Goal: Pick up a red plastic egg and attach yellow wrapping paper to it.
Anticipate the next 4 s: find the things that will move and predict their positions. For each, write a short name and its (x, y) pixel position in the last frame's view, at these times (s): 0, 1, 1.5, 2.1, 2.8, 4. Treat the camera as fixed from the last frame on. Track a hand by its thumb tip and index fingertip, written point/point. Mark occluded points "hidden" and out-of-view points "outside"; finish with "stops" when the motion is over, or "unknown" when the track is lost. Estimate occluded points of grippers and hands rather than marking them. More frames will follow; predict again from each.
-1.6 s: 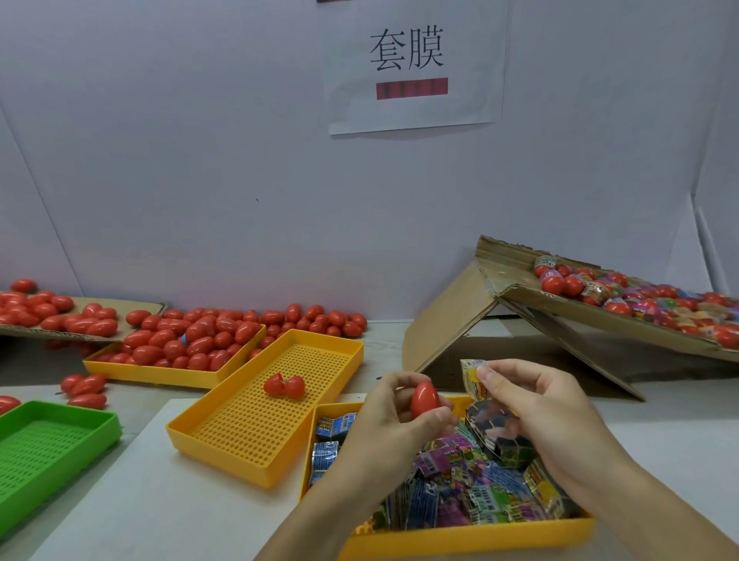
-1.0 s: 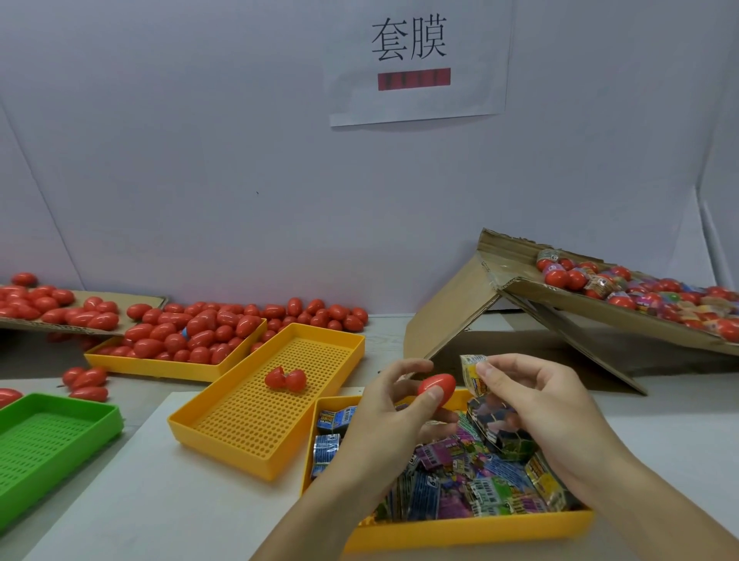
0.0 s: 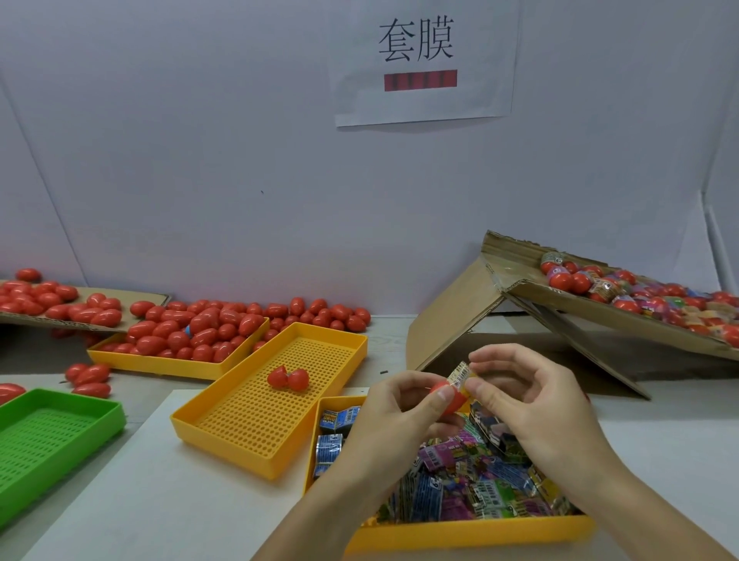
red plastic egg: (448, 397) (451, 399) (453, 403) (453, 406) (453, 394) (446, 372)
left hand: (452, 389)/(452, 383) (471, 407)/(454, 385) (475, 415)/(456, 387) (474, 416)/(455, 387) (477, 411)/(455, 381) (443, 374)/(451, 361)
right hand: (468, 385)/(470, 357) (477, 395)/(461, 375) (473, 395)/(455, 382) (468, 398)/(454, 388) (475, 390)/(455, 372) (455, 399)/(456, 356)

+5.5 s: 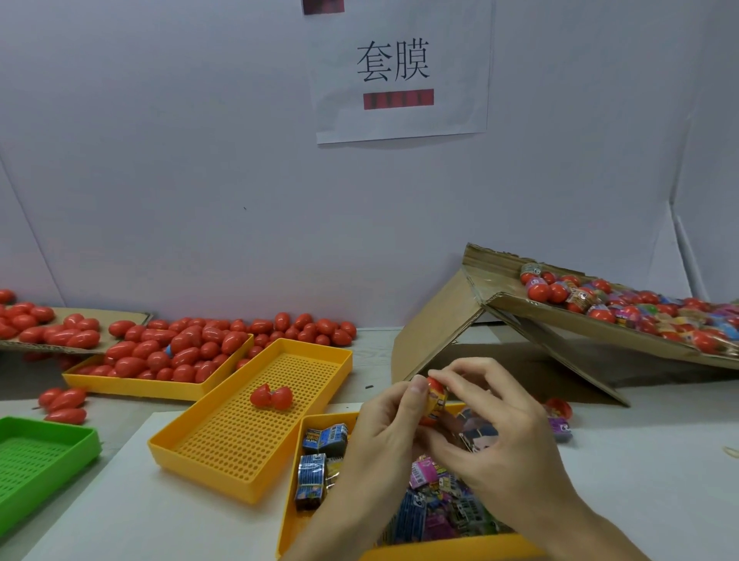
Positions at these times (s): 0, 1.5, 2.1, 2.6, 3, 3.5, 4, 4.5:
left hand: (426, 378)/(457, 383) (418, 383)/(457, 402) (444, 390)/(458, 401) (416, 384)/(438, 402) (426, 381)/(452, 406) (427, 383)/(440, 400) (409, 392)/(430, 405) (416, 378)/(440, 391)
right hand: (420, 430)/(424, 369) (422, 426)/(431, 368) (421, 430)/(429, 373) (416, 437)/(426, 382) (421, 431)/(429, 375) (414, 435)/(419, 388) (420, 431)/(417, 374) (433, 412)/(422, 369)

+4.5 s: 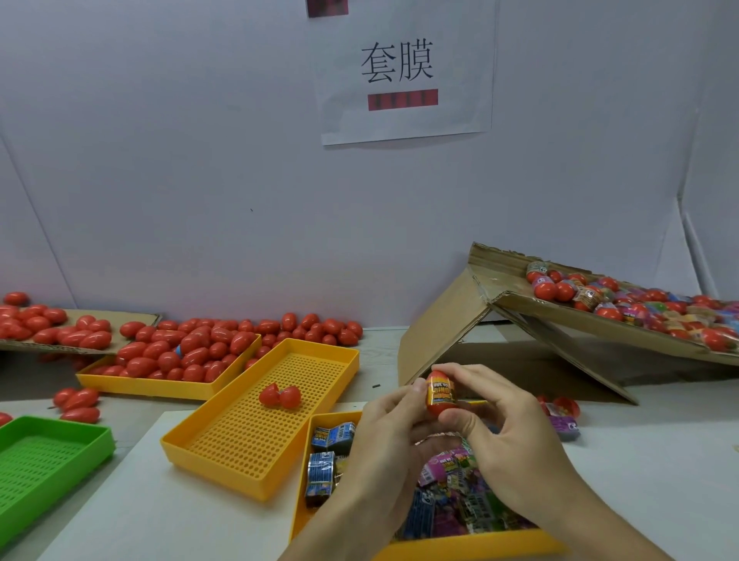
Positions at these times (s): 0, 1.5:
red plastic egg: (440, 393) (417, 352)
left hand: (423, 377)/(448, 390) (432, 321)/(423, 339)
right hand: (441, 410)/(430, 368) (446, 394)/(442, 371)

